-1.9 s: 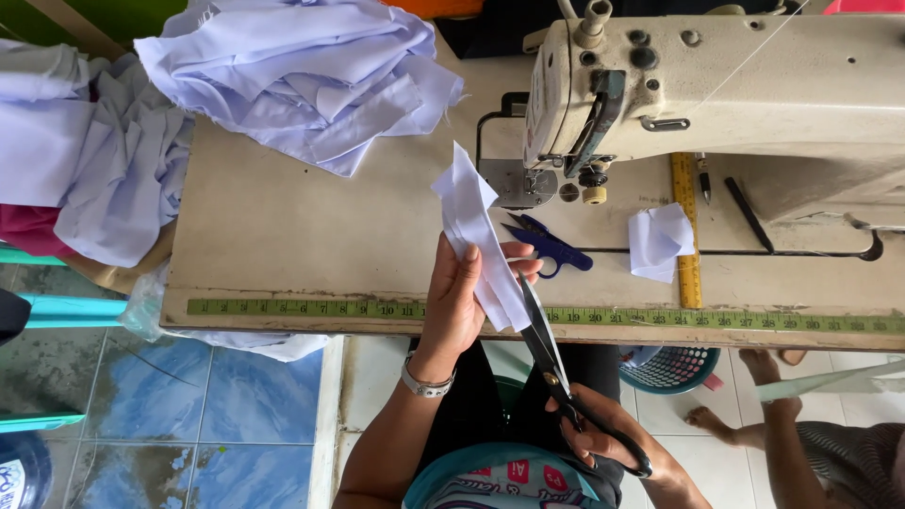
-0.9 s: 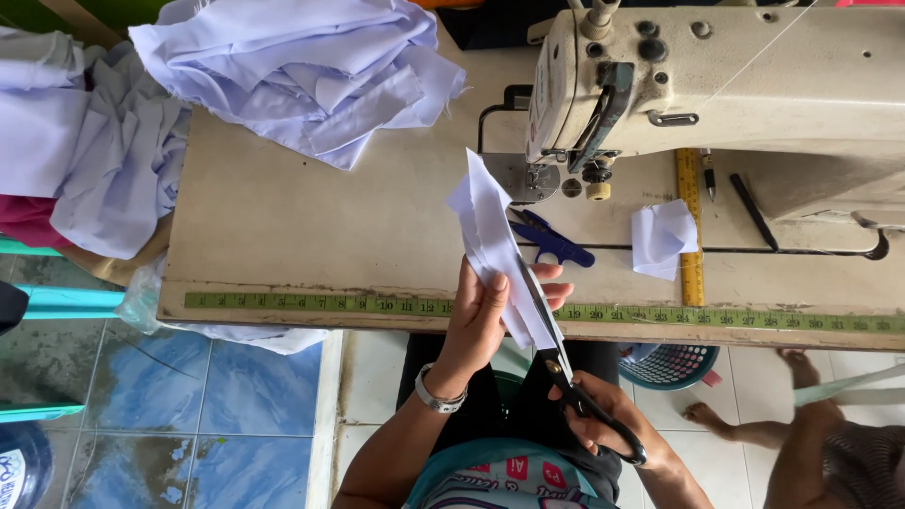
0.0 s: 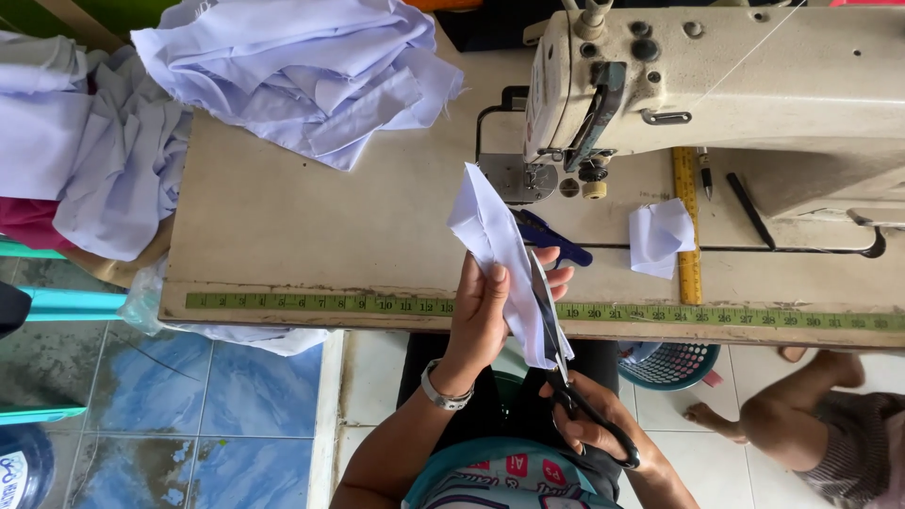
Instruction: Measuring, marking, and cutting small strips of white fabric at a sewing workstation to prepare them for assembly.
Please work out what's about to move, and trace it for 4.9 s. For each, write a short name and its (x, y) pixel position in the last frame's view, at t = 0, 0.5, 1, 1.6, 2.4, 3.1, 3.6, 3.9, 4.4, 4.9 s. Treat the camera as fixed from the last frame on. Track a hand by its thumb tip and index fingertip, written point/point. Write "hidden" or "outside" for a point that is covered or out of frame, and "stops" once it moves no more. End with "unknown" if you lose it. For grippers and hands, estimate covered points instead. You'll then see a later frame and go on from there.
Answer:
white fabric strip: (506, 266) (508, 272) (509, 277) (513, 280) (510, 285) (508, 289) (504, 292) (504, 295) (503, 285) (465, 289)
left hand: (501, 270)/(515, 234) (514, 285)/(529, 262) (514, 292)/(533, 260) (519, 302)/(537, 267) (518, 306)/(537, 288) (515, 313)/(545, 289) (508, 315)/(537, 288) (503, 312)/(527, 284) (502, 286)/(516, 245) (477, 251)/(496, 243)
right hand: (566, 423)/(542, 395) (568, 425)/(544, 397) (566, 426)/(543, 399) (568, 425)/(542, 394) (565, 429)/(546, 405) (568, 429)/(538, 394) (562, 425)/(535, 396) (562, 416)/(541, 396) (566, 430)/(539, 404) (581, 398)/(550, 383)

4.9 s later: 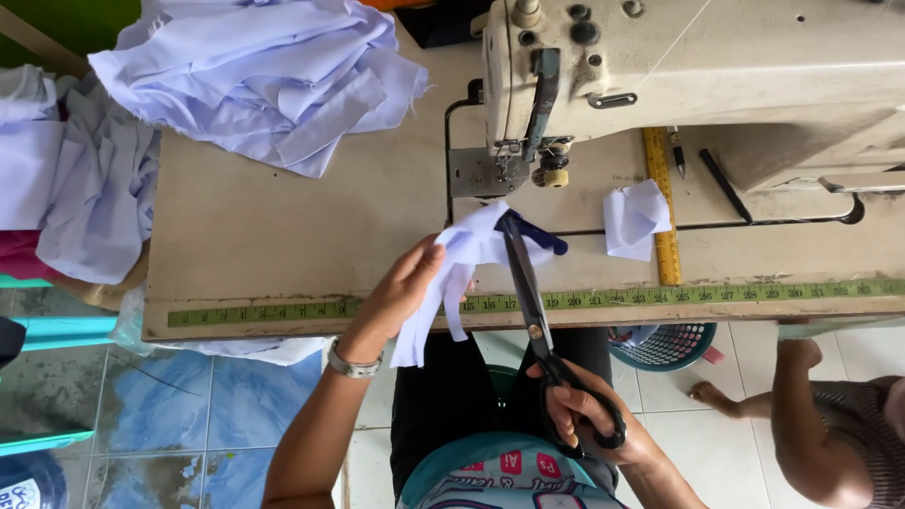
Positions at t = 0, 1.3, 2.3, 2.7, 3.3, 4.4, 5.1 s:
large black tailor's scissors: (542, 345) (518, 352) (513, 339) (537, 336) (729, 198) (698, 197) (698, 197)
white fabric strip: (434, 287) (375, 274) (387, 296) (383, 303) (425, 315) (428, 310) (409, 307)
white fabric offcut with long tail: hidden (506, 235) (520, 250) (525, 245) (525, 245) (533, 226) hidden
left hand: (440, 248)/(464, 239) (424, 237)/(427, 244) (451, 260)/(457, 273) (432, 264)/(434, 274) (443, 267)/(451, 272) (425, 266)/(441, 265) (418, 265)/(432, 268)
right hand: (558, 388)/(529, 374) (528, 406)/(511, 377) (514, 377)/(505, 362) (542, 377)/(540, 343) (709, 233)/(745, 209) (525, 268)/(530, 260) (656, 340)/(657, 334)

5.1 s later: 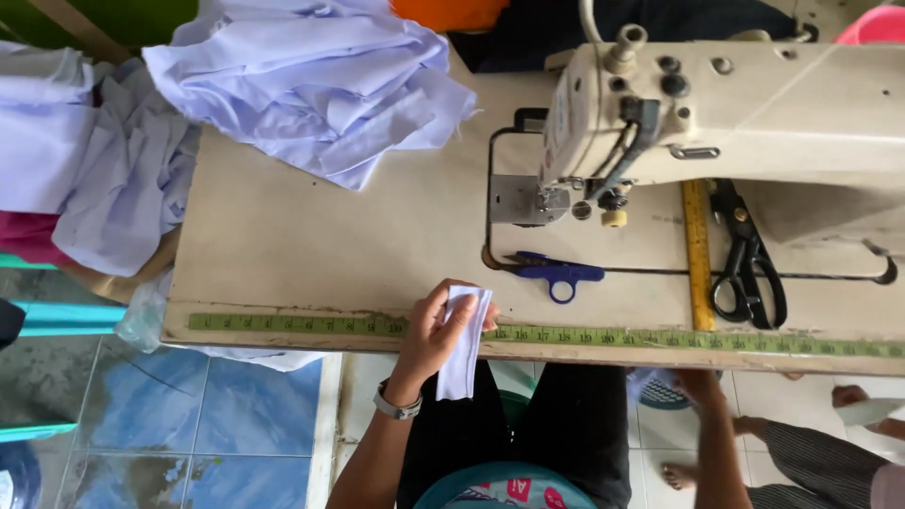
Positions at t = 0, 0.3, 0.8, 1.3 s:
right hand: (674, 384)/(675, 378) (637, 400)/(621, 388) (564, 212)/(571, 194) (579, 203)/(588, 196)

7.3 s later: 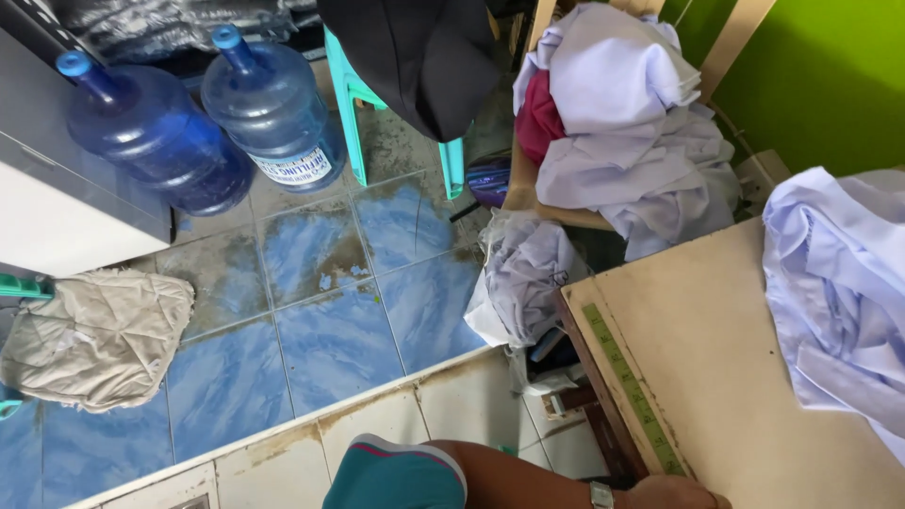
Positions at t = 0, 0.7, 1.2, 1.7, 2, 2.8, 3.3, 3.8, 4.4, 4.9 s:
right hand: (697, 451)/(698, 440) outside outside outside outside outside outside outside outside outside

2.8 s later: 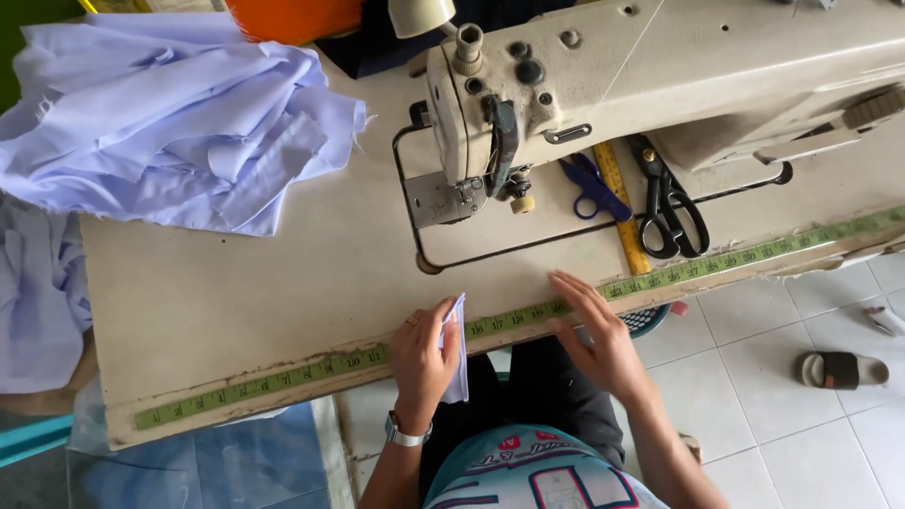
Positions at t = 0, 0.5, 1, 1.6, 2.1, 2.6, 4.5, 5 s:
white fabric strip: (455, 349) (496, 342) (521, 337) (533, 336) (527, 329) (550, 345) (459, 246) (650, 193)
left hand: (450, 318)/(453, 300) (477, 315)/(485, 301) (516, 310)/(519, 295) (502, 298)/(505, 293) (494, 298)/(492, 291) (534, 326)/(531, 322) unknown
right hand: (550, 324)/(552, 281) (510, 351)/(514, 298) (527, 335)/(524, 340) (565, 340)/(563, 338) (606, 356)/(597, 348) (630, 374)/(619, 362) (480, 270)/(483, 233) (668, 223)/(681, 201)

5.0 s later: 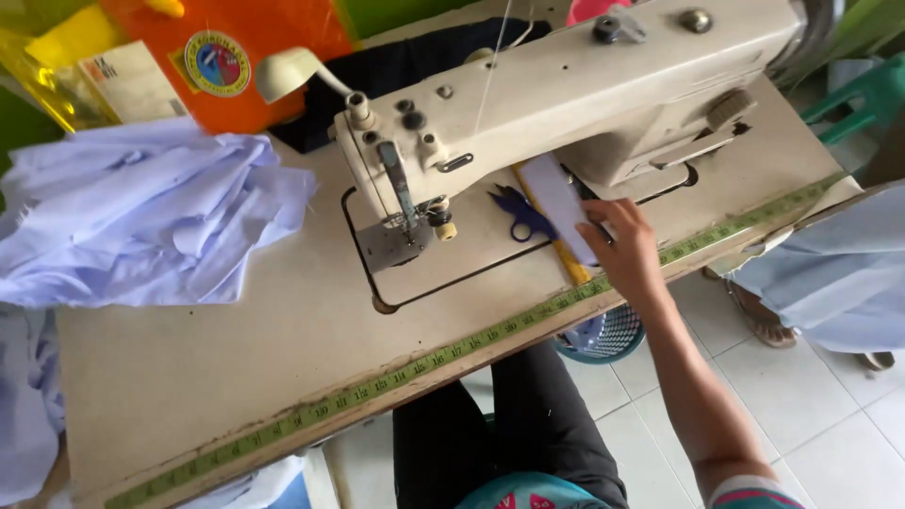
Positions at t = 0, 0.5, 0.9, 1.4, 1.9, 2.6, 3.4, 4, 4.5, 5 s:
frayed white fabric strip: hidden hidden hidden (299, 327) (401, 375) (454, 324) (469, 331) (457, 343) (455, 336) (404, 359)
right hand: (577, 226)/(582, 206) (466, 305)/(460, 294) (477, 307)/(470, 305) (458, 313)/(448, 317) (431, 394)/(411, 401) (480, 296)/(481, 299) (478, 321)/(482, 303) (491, 350)/(482, 324) (478, 345)/(489, 346) (430, 360)/(441, 361)

